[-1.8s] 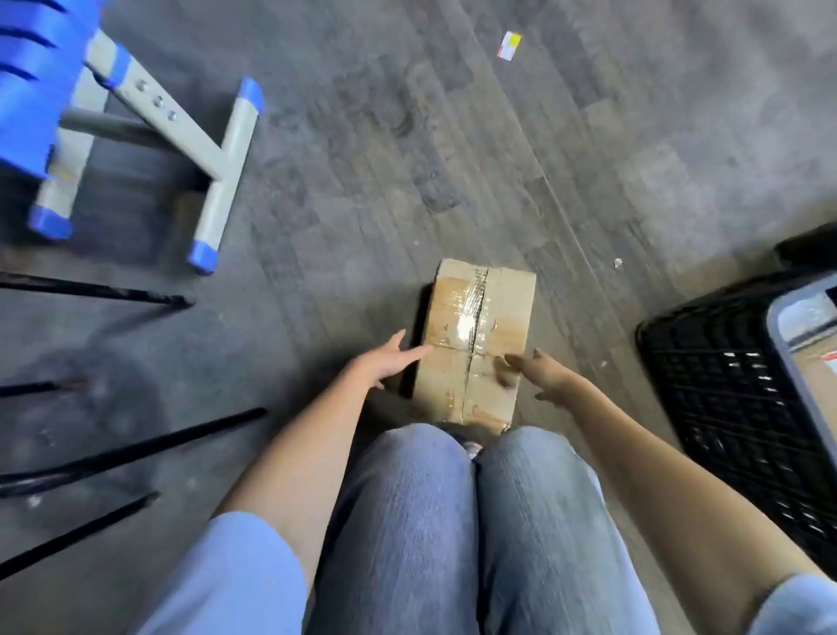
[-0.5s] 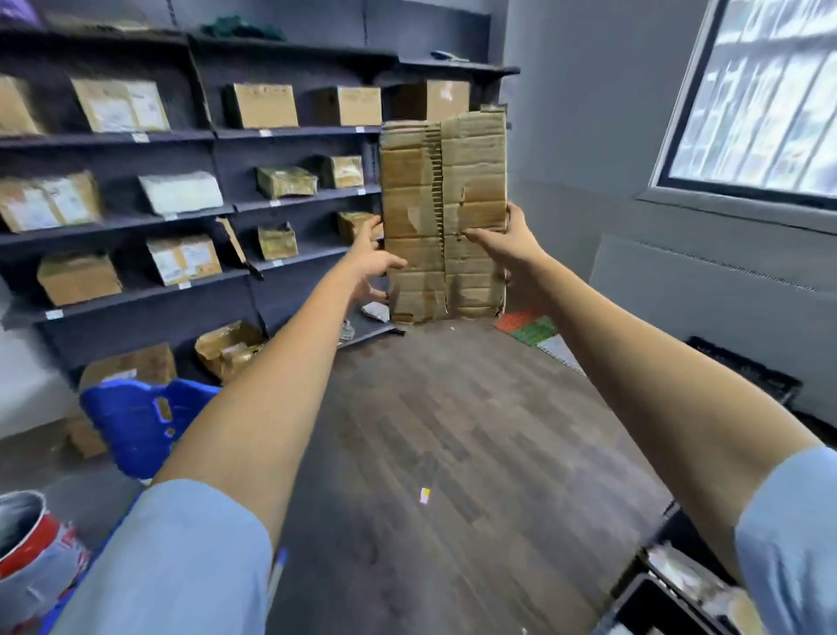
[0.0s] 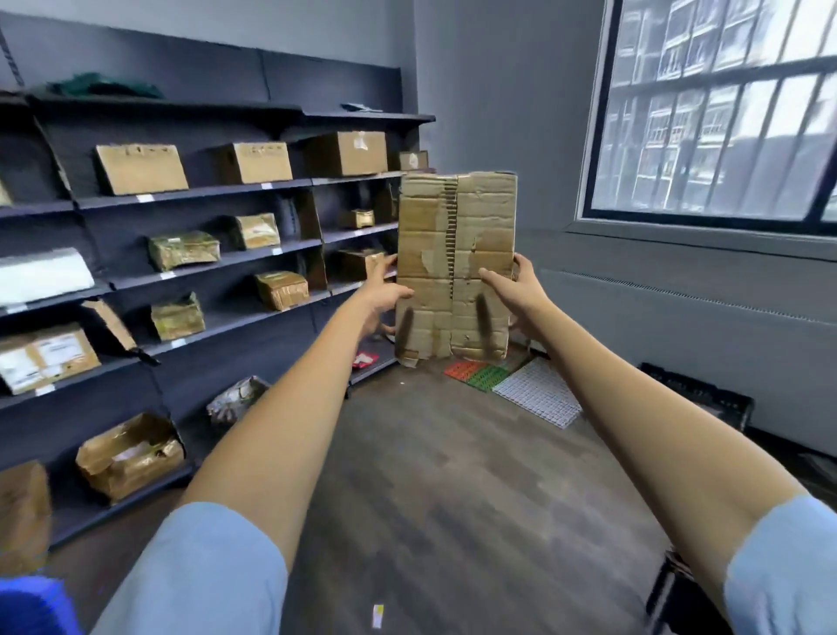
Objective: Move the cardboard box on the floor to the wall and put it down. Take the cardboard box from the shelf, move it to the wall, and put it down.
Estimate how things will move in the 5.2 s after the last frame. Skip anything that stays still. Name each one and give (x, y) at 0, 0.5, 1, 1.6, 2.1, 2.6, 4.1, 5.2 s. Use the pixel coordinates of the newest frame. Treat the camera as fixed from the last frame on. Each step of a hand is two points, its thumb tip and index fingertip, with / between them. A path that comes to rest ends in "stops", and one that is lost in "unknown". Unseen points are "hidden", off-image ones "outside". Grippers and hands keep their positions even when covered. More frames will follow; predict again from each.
small worn taped cardboard box: (455, 267) (535, 277) (542, 264) (564, 261) (569, 300) (579, 353) (574, 282) hidden
left hand: (413, 293)/(398, 256) (509, 289)/(499, 277) (525, 277)/(523, 273) (552, 276)/(544, 277) (564, 309)/(555, 314) (571, 359)/(564, 364) (537, 260)/(537, 263) (349, 224)/(341, 227)
right hand: (475, 267)/(505, 254) (549, 281)/(567, 281) (556, 269)/(558, 274) (574, 263)/(579, 269) (577, 305)/(583, 309) (572, 355)/(579, 357) (556, 255)/(554, 258) (362, 215)/(355, 219)

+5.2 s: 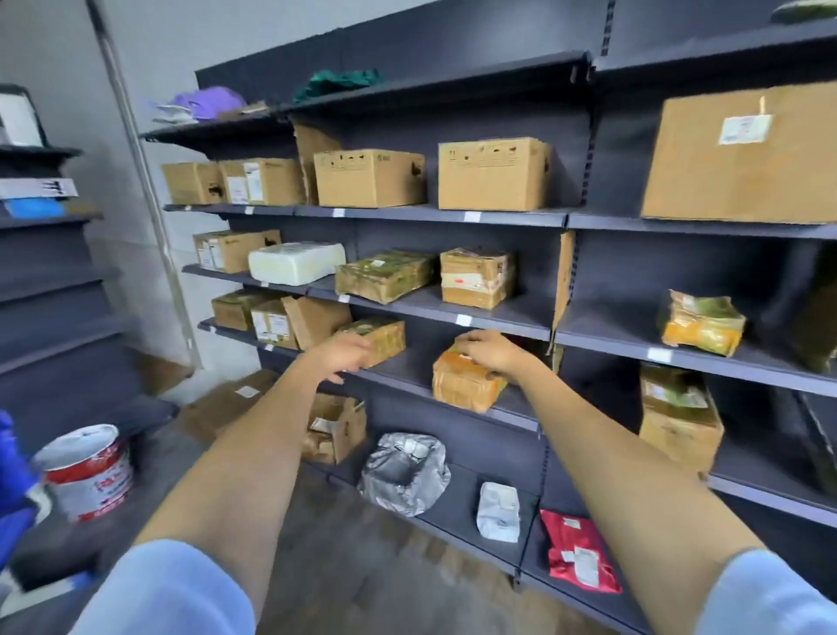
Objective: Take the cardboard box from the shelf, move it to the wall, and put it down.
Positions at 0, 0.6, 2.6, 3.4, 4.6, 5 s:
large cardboard box with black handwriting: (230, 403) (230, 403) (254, 409) (196, 407) (258, 481) (341, 569)
left hand: (369, 351)/(373, 347) (273, 330)/(275, 332) (205, 400)/(197, 402) (160, 382)/(150, 392) (242, 411)/(249, 416) (356, 460)/(372, 459)
right hand: (455, 340)/(451, 340) (321, 323)/(324, 325) (237, 407)/(252, 418) (210, 380)/(229, 391) (244, 457)/(245, 478) (306, 544)/(297, 603)

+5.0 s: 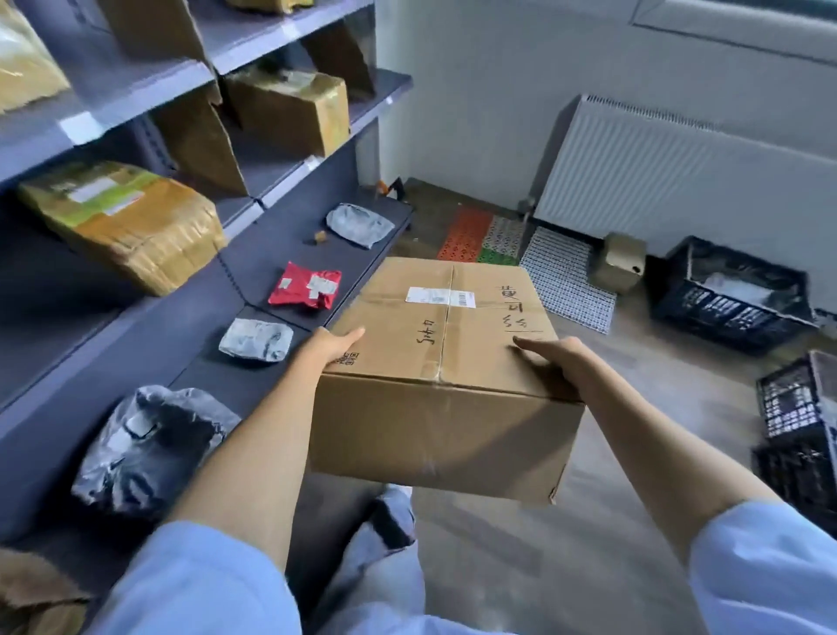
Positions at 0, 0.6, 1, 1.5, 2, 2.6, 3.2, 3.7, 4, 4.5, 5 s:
large cardboard box with black handwriting: (447, 373) (536, 242) (568, 195) (571, 209) (564, 250) stops
left hand: (367, 328)/(330, 339) (494, 191)/(465, 203) (530, 158)/(505, 170) (534, 188)/(522, 199) (531, 249)/(520, 252) (549, 209)/(544, 217) (521, 57)/(521, 66) outside outside outside outside
right hand: (508, 337)/(534, 354) (594, 209)/(607, 234) (613, 164)/(627, 192) (605, 208)/(613, 222) (589, 270)/(599, 276) (585, 210)/(587, 212) (546, 56)/(538, 64) outside outside outside outside

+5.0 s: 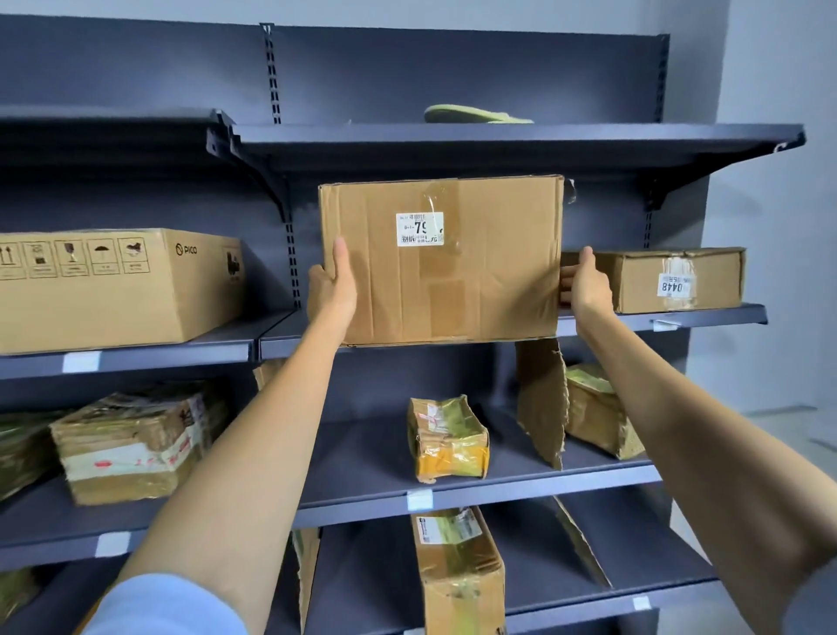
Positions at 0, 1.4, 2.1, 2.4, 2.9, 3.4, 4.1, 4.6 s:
square cardboard box with white labels: (442, 259) (522, 580) outside outside outside outside stops
left hand: (334, 238)/(319, 267) outside outside outside outside outside (591, 519)/(589, 515) (115, 490)/(128, 474)
right hand: (586, 249)/(548, 275) outside outside outside outside outside (646, 493)/(626, 486) (258, 414)/(258, 416)

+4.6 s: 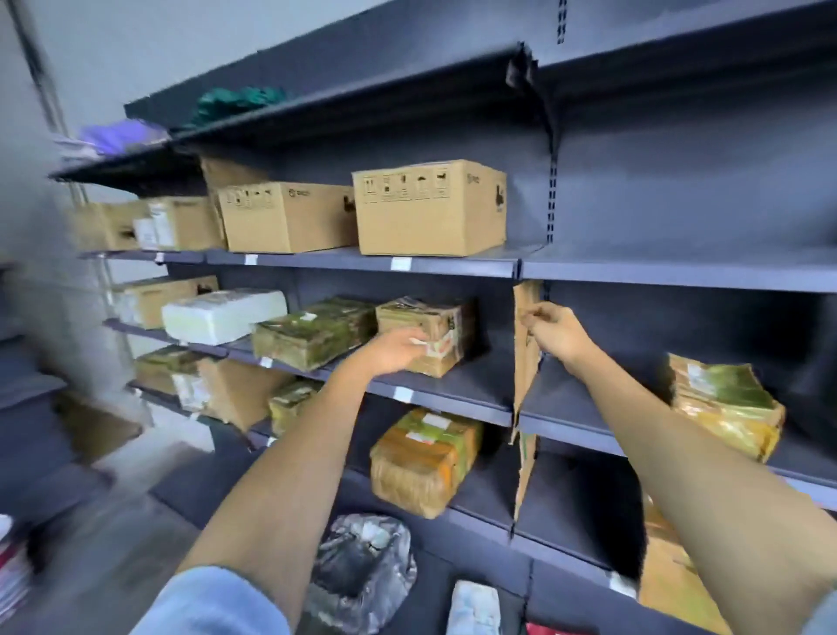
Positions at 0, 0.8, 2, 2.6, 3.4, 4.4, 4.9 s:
PICO cardboard box with red marking: (429, 207) (433, 213) (385, 287) hidden hidden hidden hidden
left hand: (426, 344)/(430, 339) (360, 211)/(365, 218) (325, 367)/(344, 358) outside unknown
right hand: (521, 317)/(518, 321) (469, 196)/(482, 202) (414, 351)/(439, 356) unknown

